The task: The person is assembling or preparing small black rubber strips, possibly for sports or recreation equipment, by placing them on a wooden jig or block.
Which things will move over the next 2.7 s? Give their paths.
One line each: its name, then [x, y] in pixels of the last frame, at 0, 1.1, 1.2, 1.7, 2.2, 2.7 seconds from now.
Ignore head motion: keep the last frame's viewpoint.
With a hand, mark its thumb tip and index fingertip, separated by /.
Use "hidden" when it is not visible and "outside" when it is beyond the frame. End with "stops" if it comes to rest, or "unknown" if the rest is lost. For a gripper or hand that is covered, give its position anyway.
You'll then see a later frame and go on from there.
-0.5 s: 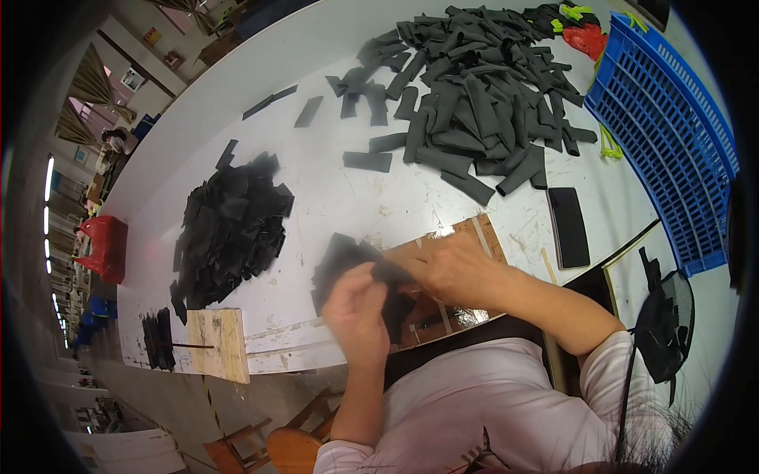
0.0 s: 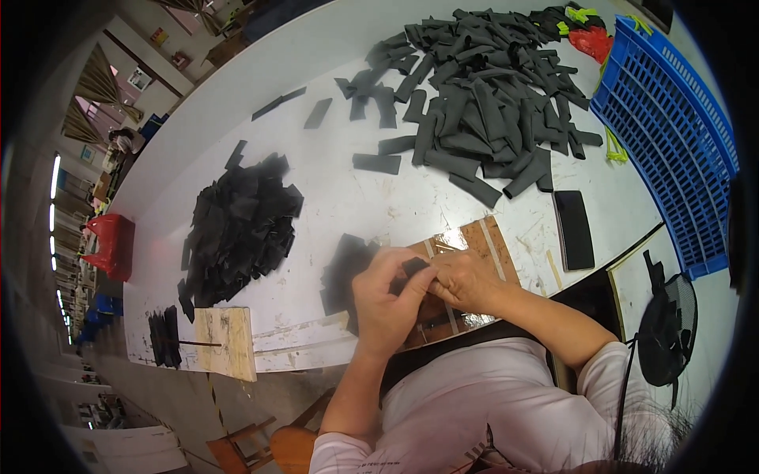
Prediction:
left hand: [427, 276]/[423, 266] [382, 277]/[384, 267] [377, 277]/[380, 268] [403, 276]/[397, 261] [388, 275]/[388, 270] [393, 269]/[393, 260]

